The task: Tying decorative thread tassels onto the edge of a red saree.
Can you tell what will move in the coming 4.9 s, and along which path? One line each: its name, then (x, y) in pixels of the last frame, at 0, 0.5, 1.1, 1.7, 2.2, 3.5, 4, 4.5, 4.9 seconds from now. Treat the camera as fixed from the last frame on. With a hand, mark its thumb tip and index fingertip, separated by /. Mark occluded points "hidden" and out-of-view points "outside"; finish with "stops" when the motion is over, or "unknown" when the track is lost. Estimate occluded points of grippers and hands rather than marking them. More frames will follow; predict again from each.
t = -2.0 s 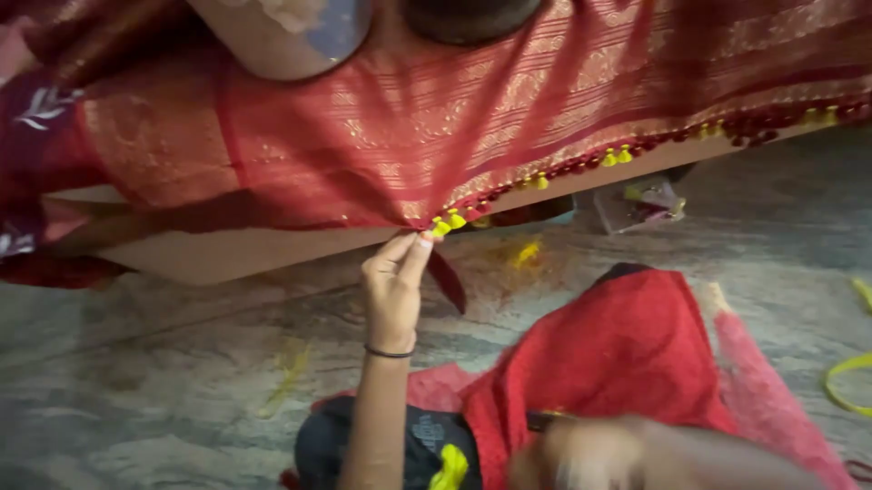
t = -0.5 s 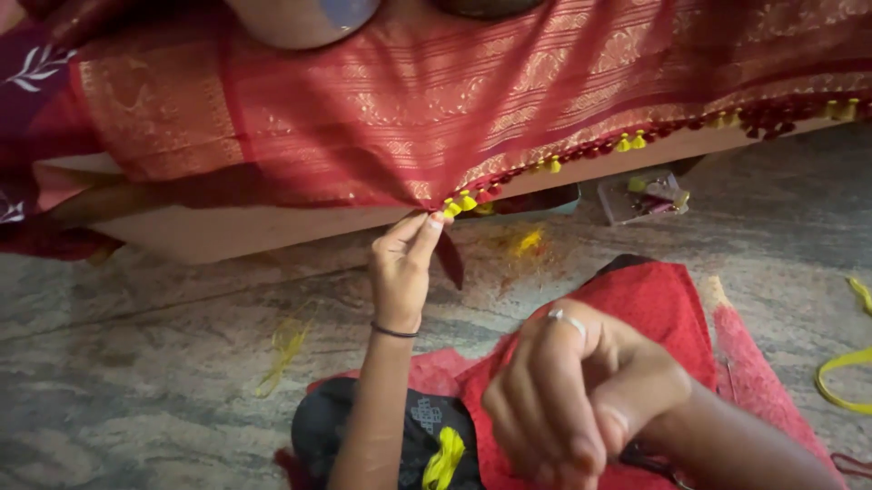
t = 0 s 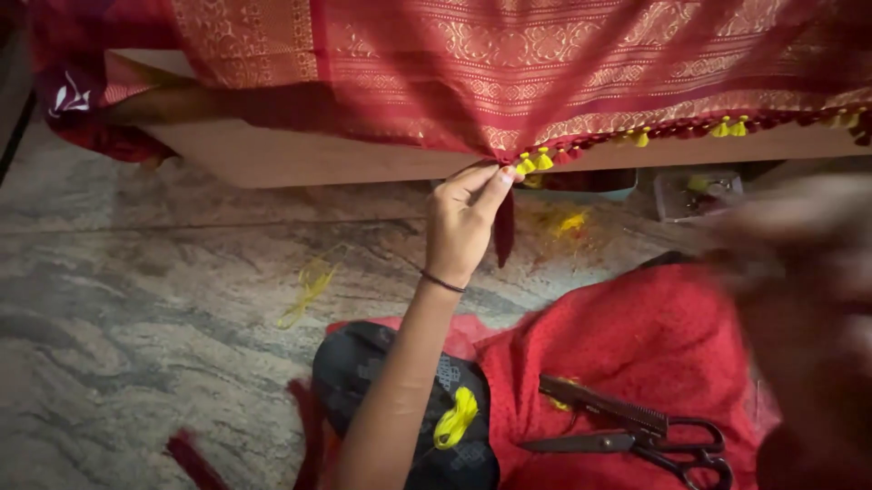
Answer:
dark red thread bundle: (504, 226) (502, 215) (507, 230) hidden hidden hidden (527, 242) (525, 236) (524, 231)
left hand: (505, 171)/(512, 173) (505, 164)/(511, 167) (507, 178)/(521, 177) (511, 190)/(515, 195) (518, 196)/(511, 188) (512, 205)/(509, 198) (518, 199)/(508, 193) (512, 190)/(509, 183) (512, 191)/(506, 182)

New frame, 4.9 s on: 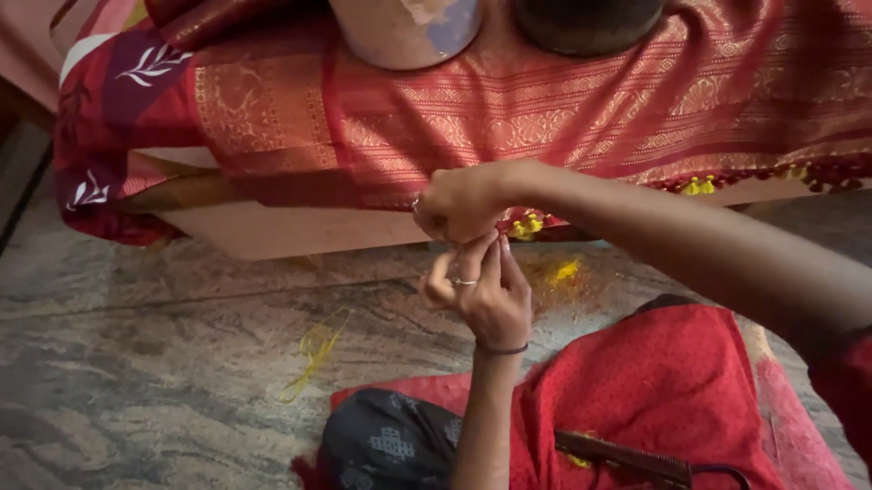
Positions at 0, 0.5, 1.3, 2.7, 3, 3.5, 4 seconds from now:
dark red thread bundle: (518, 275) (516, 269) hidden (530, 274) (523, 268) (523, 275) (510, 251)
thin gold thread: hidden hidden (518, 237) hidden hidden (513, 225) (513, 220)
left hand: (504, 240)/(498, 232) (502, 246)/(507, 237) (499, 247)/(508, 242) (506, 230)/(499, 224) (502, 229)/(500, 226) (502, 223)/(498, 225) (498, 217)/(494, 225)
right hand: (460, 231)/(449, 238) (501, 244)/(495, 231) (538, 248)/(529, 237) (491, 209)/(479, 204) (510, 217)/(494, 204) (534, 235)/(527, 223) (530, 227)/(523, 215)

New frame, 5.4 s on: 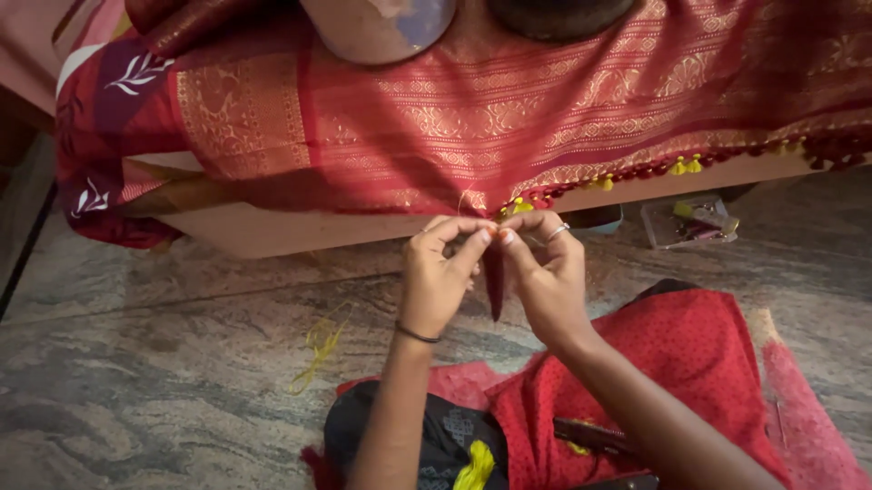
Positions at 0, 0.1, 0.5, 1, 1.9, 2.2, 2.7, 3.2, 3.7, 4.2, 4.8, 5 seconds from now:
large black-handled scissors: (629, 485) (629, 485) (629, 485) (629, 485) (629, 485) (629, 485) (629, 485) (629, 485) (629, 485) (629, 485) (629, 485) outside
dark red thread bundle: (495, 276) (495, 275) (490, 237) (509, 249) stops
thin gold thread: (473, 204) (471, 207) (493, 220) (483, 220) (483, 205) (483, 202) (503, 206) (495, 203) (492, 187) (484, 208) (494, 219) (494, 217)
left hand: (485, 231)/(487, 230) (488, 232)/(487, 229) (485, 222)/(481, 218) (464, 214)/(466, 220) (483, 213)/(475, 210) (483, 213)/(476, 205) (489, 212)/(488, 208) (478, 206)/(473, 206) (474, 193)/(497, 218) (451, 197)/(475, 207) (486, 215)/(480, 223) (481, 225)/(478, 226)
right hand: (504, 234)/(505, 233) (506, 233)/(508, 229) (499, 230)/(499, 213) (506, 228)/(509, 231) (504, 206)/(493, 197) (501, 206)/(494, 200) (525, 204)/(531, 190) (520, 205)/(520, 206) (520, 179)/(520, 178) (506, 205)/(509, 198) (700, 488)/(698, 475) outside/(695, 476)

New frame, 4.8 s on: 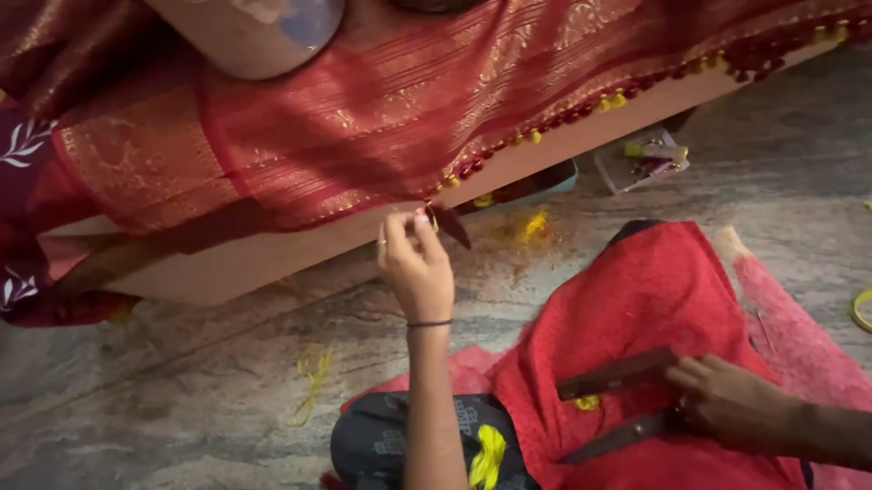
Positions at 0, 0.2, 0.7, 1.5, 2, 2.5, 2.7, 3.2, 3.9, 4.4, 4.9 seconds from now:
large black-handled scissors: (668, 422) (664, 419) (664, 368) (563, 271) (569, 273) (565, 270) (581, 265) (600, 193) (566, 180) (566, 186) (673, 346)
dark red thread bundle: (452, 226) (452, 226) (452, 226) (452, 226) (452, 226) (452, 226) (452, 226) (456, 267) (445, 242) (463, 285) (461, 242)
thin gold thread: (431, 215) (432, 213) (425, 198) (420, 221) (422, 221) (419, 224) hidden hidden hidden hidden hidden
left hand: (421, 213)/(419, 222) (420, 224)/(418, 225) (424, 204)/(412, 203) (418, 230)/(422, 234) (416, 228)/(422, 232) (417, 224)/(420, 226) (407, 199)/(402, 193) (433, 216)/(452, 215) stops
right hand: (692, 422)/(689, 411) (702, 432)/(686, 413) (701, 403)/(702, 391) (602, 305)/(619, 304) (613, 312)/(626, 308) (601, 305)/(625, 306) (616, 297)/(641, 296) (646, 244)/(649, 208) (611, 229)/(617, 188) (621, 235)/(621, 195) (700, 368)/(701, 360)

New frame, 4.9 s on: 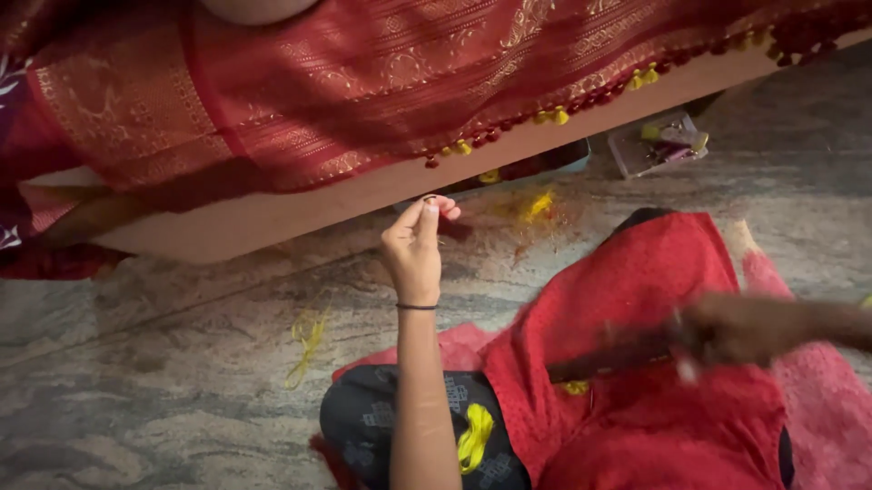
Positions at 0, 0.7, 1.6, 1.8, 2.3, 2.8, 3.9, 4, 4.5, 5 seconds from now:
large black-handled scissors: (661, 340) (663, 425) stops
dark red thread bundle: (452, 225) (522, 240) (617, 289) (617, 289) (617, 289) (617, 289) (617, 289) (617, 289) (631, 309) (616, 308)
left hand: (429, 202)/(445, 200) (446, 206)/(458, 202) (452, 191)/(447, 180) (468, 175)/(464, 165) (438, 186)/(438, 181) (435, 195)/(432, 185) (413, 200)/(435, 182) (421, 204)/(447, 181) (458, 185)/(460, 175) (456, 185)/(459, 187)
right hand: (685, 364)/(687, 356) (578, 295)/(579, 297) (656, 224)/(651, 198) (580, 185)/(569, 184) (479, 168)/(472, 152) (457, 185)/(461, 169) (558, 232)/(552, 228) (609, 265)/(611, 263) (732, 359)/(704, 357) (724, 342)/(704, 340)

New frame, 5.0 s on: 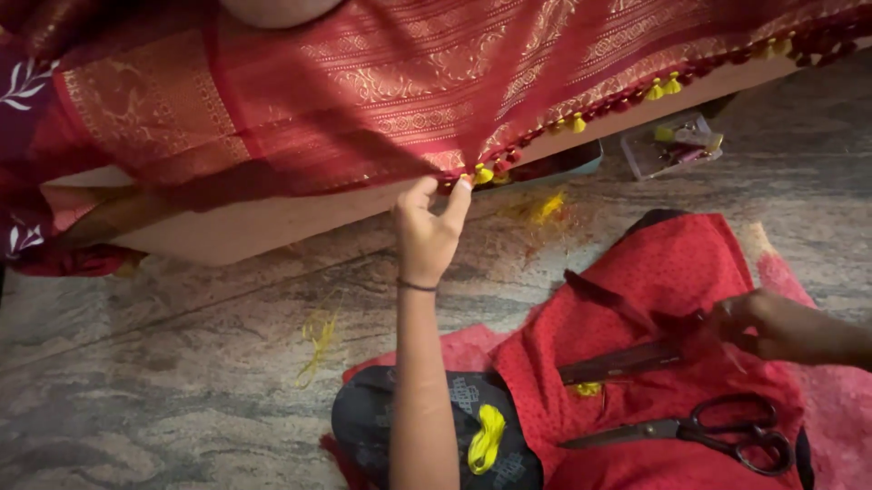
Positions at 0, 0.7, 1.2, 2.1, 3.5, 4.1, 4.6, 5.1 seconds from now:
dark red thread bundle: (627, 309) (465, 264) (451, 247) (439, 254) (453, 259) (416, 251) (430, 261) (419, 259)
left hand: (466, 184)/(469, 186) (406, 184)/(408, 189) (408, 188)/(412, 205) (409, 192)/(419, 197) (415, 191)/(419, 193) (403, 184)/(414, 187) (402, 170)/(428, 199) (409, 199)/(410, 185)
right hand: (737, 346)/(716, 344) (461, 239)/(450, 233) (441, 207)/(436, 205) (432, 207)/(427, 206) (445, 213)/(439, 209) (429, 188)/(423, 180) (430, 201)/(429, 201) (436, 190)/(436, 180)

